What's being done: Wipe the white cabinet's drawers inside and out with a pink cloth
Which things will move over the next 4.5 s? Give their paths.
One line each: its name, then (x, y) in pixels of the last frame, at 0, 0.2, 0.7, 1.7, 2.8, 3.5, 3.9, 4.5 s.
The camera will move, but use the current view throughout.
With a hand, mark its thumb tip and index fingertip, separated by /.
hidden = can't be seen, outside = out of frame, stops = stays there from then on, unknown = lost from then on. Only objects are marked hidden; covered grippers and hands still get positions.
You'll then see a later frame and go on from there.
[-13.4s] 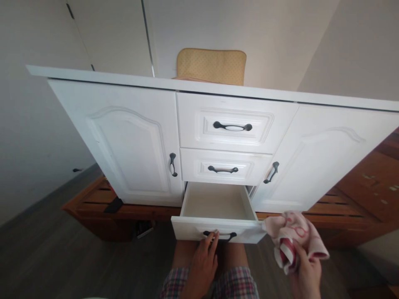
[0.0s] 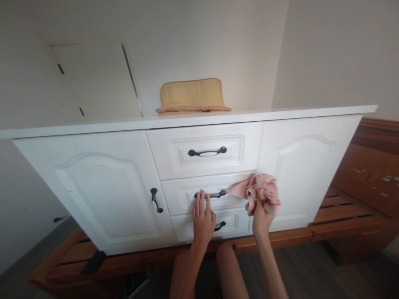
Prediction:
pink patterned cloth: (258, 191) (240, 181) (166, 192) (215, 186) hidden outside outside (301, 272)
white drawer with black handle: (216, 225) (216, 225) (216, 225) (216, 225) (211, 226) (212, 227) (212, 231) (214, 253)
left hand: (207, 210)/(208, 194) (202, 224)/(201, 207) (189, 276)/(182, 259) (177, 278)/(168, 261) (210, 243)/(211, 226) (211, 243)/(212, 229) (211, 250)/(213, 236) (211, 275)/(215, 259)
right hand: (257, 194)/(257, 192) (227, 187)/(243, 174) (161, 210)/(163, 187) (214, 196)/(209, 181) unknown

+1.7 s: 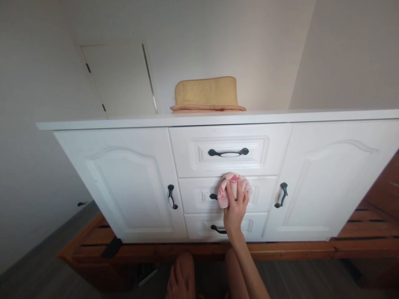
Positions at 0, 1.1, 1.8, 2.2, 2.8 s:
pink patterned cloth: (233, 189) hidden outside outside (331, 295)
white drawer with black handle: (222, 227) (226, 229) (227, 231) (228, 235) (230, 258)
left hand: (188, 277)/(179, 259) (223, 247)/(224, 229) (224, 247)/(225, 232) (224, 255)/(226, 240) (225, 281)/(228, 265)

